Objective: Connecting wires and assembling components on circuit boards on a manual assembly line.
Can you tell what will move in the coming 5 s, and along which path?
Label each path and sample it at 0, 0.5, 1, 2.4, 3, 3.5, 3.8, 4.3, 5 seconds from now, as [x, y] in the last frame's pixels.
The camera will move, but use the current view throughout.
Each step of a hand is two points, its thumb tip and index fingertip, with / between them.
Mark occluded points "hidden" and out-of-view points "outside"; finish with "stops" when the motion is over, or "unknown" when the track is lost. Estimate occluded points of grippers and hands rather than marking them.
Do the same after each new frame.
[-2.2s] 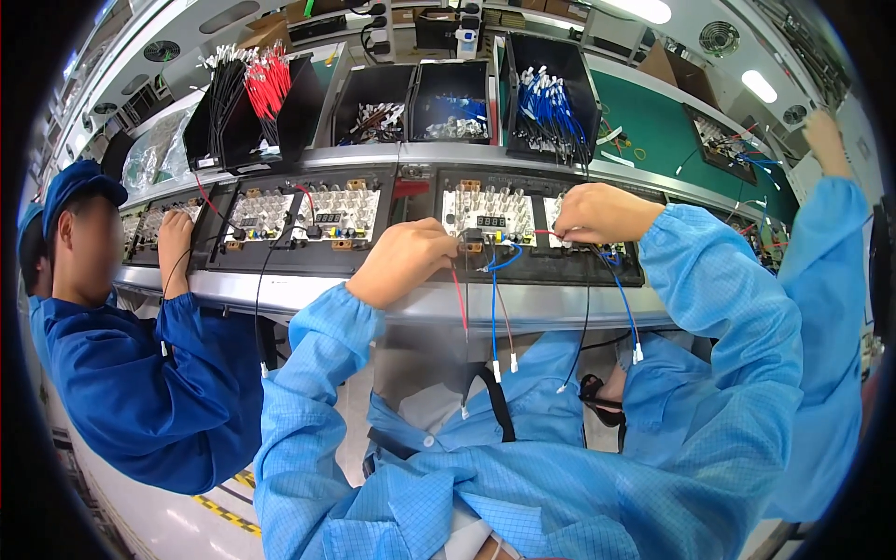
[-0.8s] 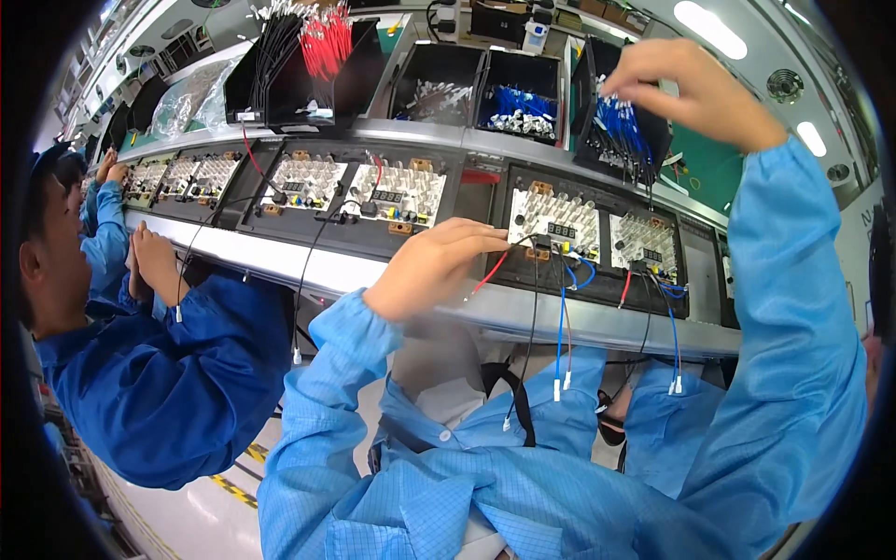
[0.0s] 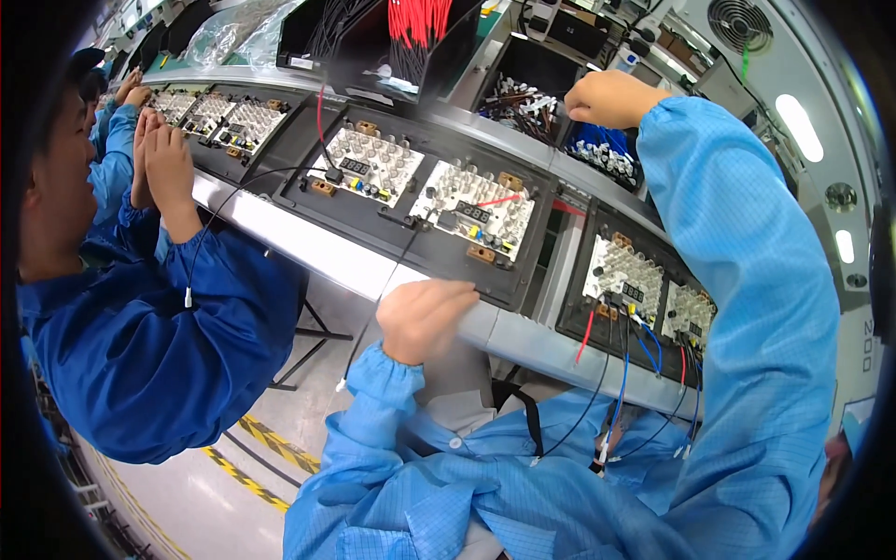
brown wire with white connector: hidden hidden hidden [185, 413] [261, 176] [279, 181] [282, 179] stops
brown wire with white connector: hidden hidden hidden [279, 200] [589, 248] [599, 266] [615, 240] [689, 150] [682, 115]
left hand: [453, 302]/[468, 295] [459, 328]/[477, 325] [452, 329]/[467, 323] [221, 252]/[226, 222] [319, 165]/[323, 156] [326, 175]/[331, 165] [332, 175]/[336, 167] [330, 179]/[332, 173] [333, 181]/[335, 175]
right hand: [573, 115]/[574, 112] [556, 112]/[538, 90] [541, 93]/[543, 91] [275, 199]/[280, 185] [551, 287]/[555, 280] [561, 308]/[560, 293] [574, 282]/[575, 277] [731, 123]/[696, 151] [657, 101]/[636, 126]

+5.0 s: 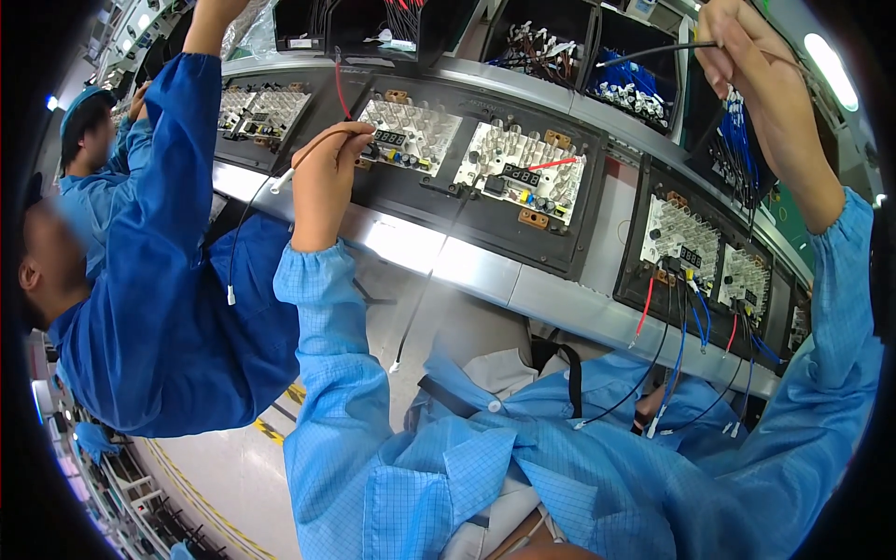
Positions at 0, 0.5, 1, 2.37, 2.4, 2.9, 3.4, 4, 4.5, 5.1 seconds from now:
brown wire with white connector: [316, 139] [339, 142] [353, 146] [346, 147] [345, 144] [303, 168] [343, 154] [345, 147] [335, 127] [335, 127]
brown wire with white connector: [728, 45] [641, 60] [597, 134] [572, 209] [572, 211] [513, 153] stops
blue double wire with ring terminal: hidden hidden hidden hidden hidden hidden hidden hidden outside [506, 3]
left hand: [363, 136]/[365, 130] [376, 141]/[376, 133] [378, 134]/[379, 125] [378, 142]/[376, 136] [376, 143]/[375, 137] [356, 156]/[348, 161] [373, 176]/[361, 200] [364, 172]/[361, 192] [370, 196]/[366, 214] [456, 165]/[449, 103]
right hand: [699, 30]/[681, 59] [595, 103]/[585, 109] [559, 164]/[547, 162] [552, 193]/[547, 188] [551, 197]/[544, 193] [610, 37]/[596, 32] [626, 88]/[645, 86] [626, 76]/[636, 76] outside [494, 128]/[468, 110]

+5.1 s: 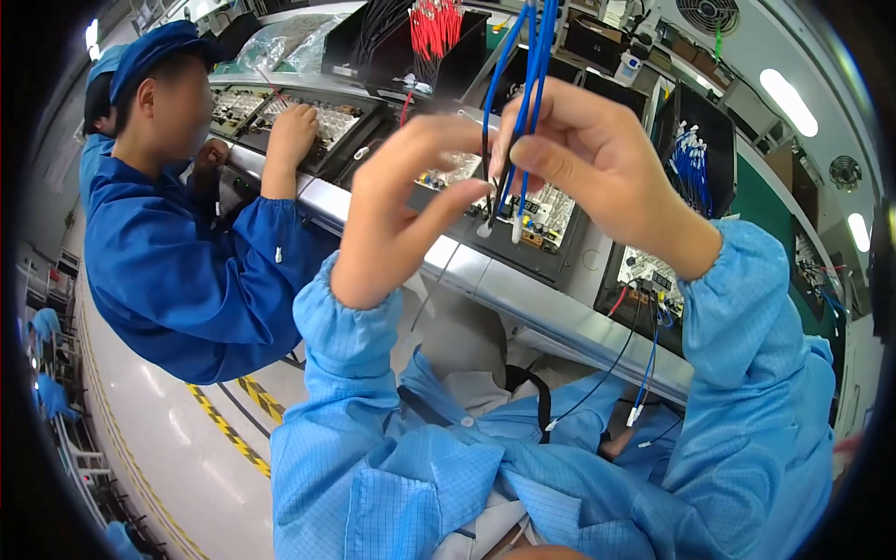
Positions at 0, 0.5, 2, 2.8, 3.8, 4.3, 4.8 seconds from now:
blue double wire with ring terminal: [498, 67] [494, 80] [365, 155] [393, 147] [378, 161] [383, 152] [440, 128]
blue double wire with ring terminal: [536, 77] [536, 88] [673, 157] [690, 186] [633, 176] [605, 202] [616, 207]
left hand: [478, 185]/[482, 138] [470, 188]/[473, 179] [403, 160]/[406, 158] [414, 164]/[420, 164] [410, 177]/[415, 176] [407, 184]/[409, 159] [407, 190]/[418, 176]
right hand: [517, 155]/[499, 143] [521, 163]/[507, 156] [639, 112]/[631, 120] [653, 156]/[642, 164] [588, 186]/[576, 197] [568, 204]/[561, 213] [578, 208]/[573, 217]

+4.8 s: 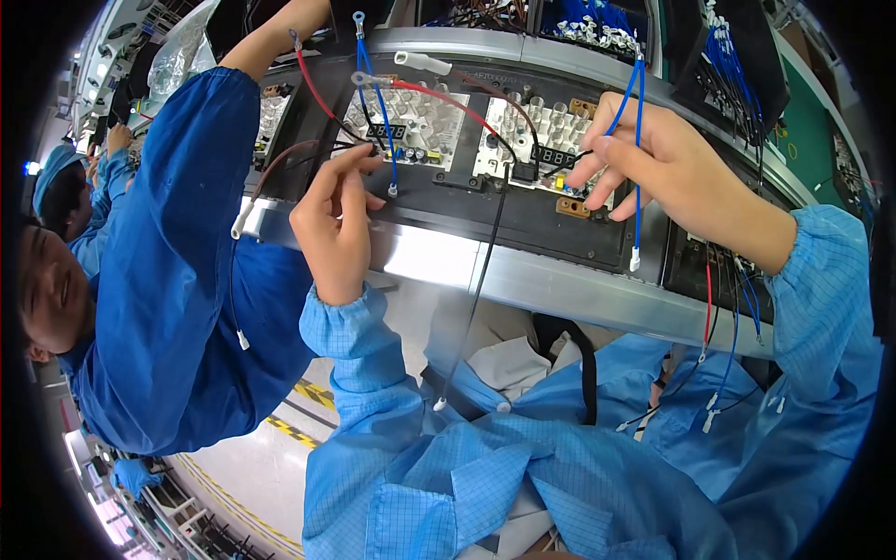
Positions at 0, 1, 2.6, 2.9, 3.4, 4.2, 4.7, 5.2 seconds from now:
blue double wire with ring terminal: [368, 77] [306, 134] [242, 172] stops
blue double wire with ring terminal: [636, 109] [595, 128] [653, 135] stops
blue wire with white connector: hidden hidden hidden hidden outside outside hidden [187, 123]
left hand: [356, 171]/[364, 148] [374, 177]/[373, 179] [323, 232]/[322, 249] [345, 189]/[346, 205] [333, 257]/[342, 260] [276, 339]/[290, 335] [416, 340]/[354, 267] [332, 146]/[333, 129]
right hand: [592, 138]/[587, 149] [604, 204]/[573, 157] [619, 39]/[640, 49] [715, 20]/[725, 27] outside/[721, 2] outside unknown

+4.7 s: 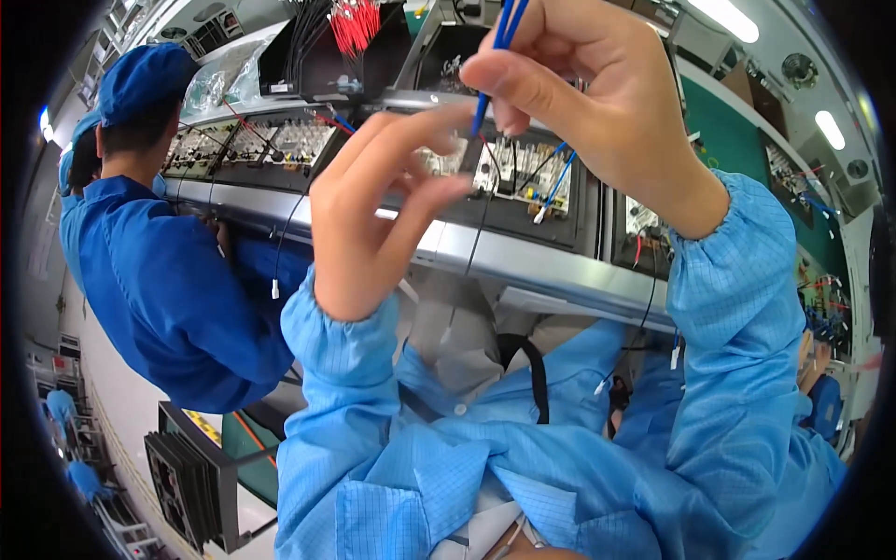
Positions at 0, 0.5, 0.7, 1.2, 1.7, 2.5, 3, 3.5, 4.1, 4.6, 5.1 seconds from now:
blue wire with white connector: [493, 63] [366, 105] [398, 129] [353, 169] [372, 153] [382, 143] [404, 151] [422, 150] [404, 167] [407, 167] [442, 200]
blue wire with white connector: [507, 42] [647, 162] [631, 314] [460, 447] [624, 339] [610, 385] [605, 361] [617, 355] [681, 304] [665, 257] [633, 194]
left hand: [455, 181]/[451, 123] [410, 127]/[412, 120] [414, 139]/[417, 131] [394, 162]/[402, 155] [395, 154]/[406, 150] [394, 165]/[399, 149] [405, 169]/[412, 147] [418, 173]/[425, 150] [400, 188]/[412, 163] [406, 180]/[418, 160] [412, 180]/[420, 157]
right hand: [478, 73]/[516, 78] [636, 169]/[596, 164] [540, 423]/[554, 400] [506, 480]/[510, 471] [529, 413]/[529, 413] [510, 435]/[511, 425] [518, 422]/[516, 410] [527, 406]/[525, 398] [605, 320]/[600, 311] [595, 242]/[584, 247] [579, 197]/[569, 197]

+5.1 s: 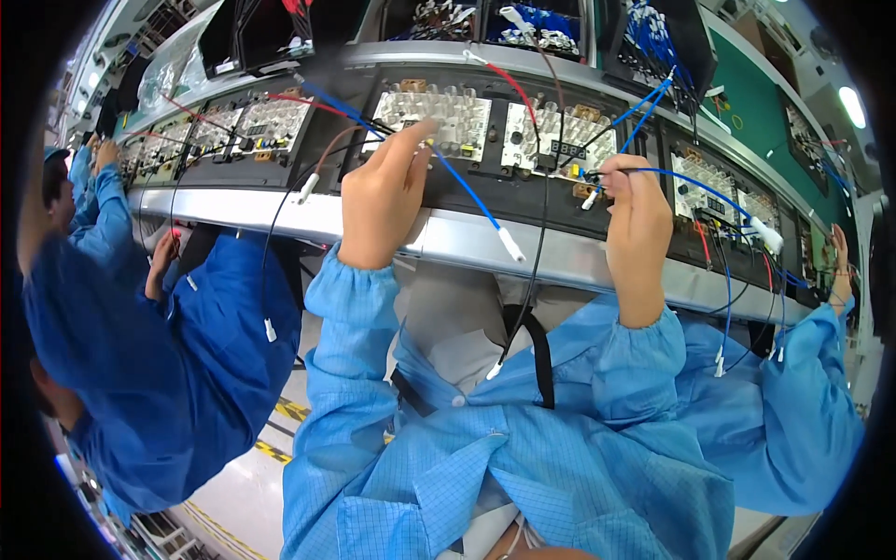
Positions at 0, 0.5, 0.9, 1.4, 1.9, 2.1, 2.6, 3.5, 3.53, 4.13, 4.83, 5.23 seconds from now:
blue wire with white connector: [465, 186] [452, 205] stops
blue wire with white connector: [686, 178] [658, 150] [645, 145] [616, 140] [650, 202] [606, 227] stops
left hand: [422, 154]/[430, 127] [396, 212]/[404, 186] [392, 234]/[401, 233] [388, 234]/[402, 232] [334, 211]/[325, 183] [337, 198]/[328, 186] [322, 199]/[326, 186] [332, 203]/[338, 187] [332, 204]/[338, 187] [324, 200]/[330, 184] [320, 196]/[329, 179] [328, 196]/[339, 176]
right hand: [620, 174]/[609, 172] [601, 167]/[590, 168] [592, 168]/[584, 169] [589, 167]/[583, 159] [603, 246]/[625, 206] [590, 258]/[595, 244] [546, 255]/[545, 253] [593, 199]/[595, 179] [592, 198]/[593, 178] [598, 208]/[593, 182] [552, 260]/[557, 263] [521, 250]/[533, 258]

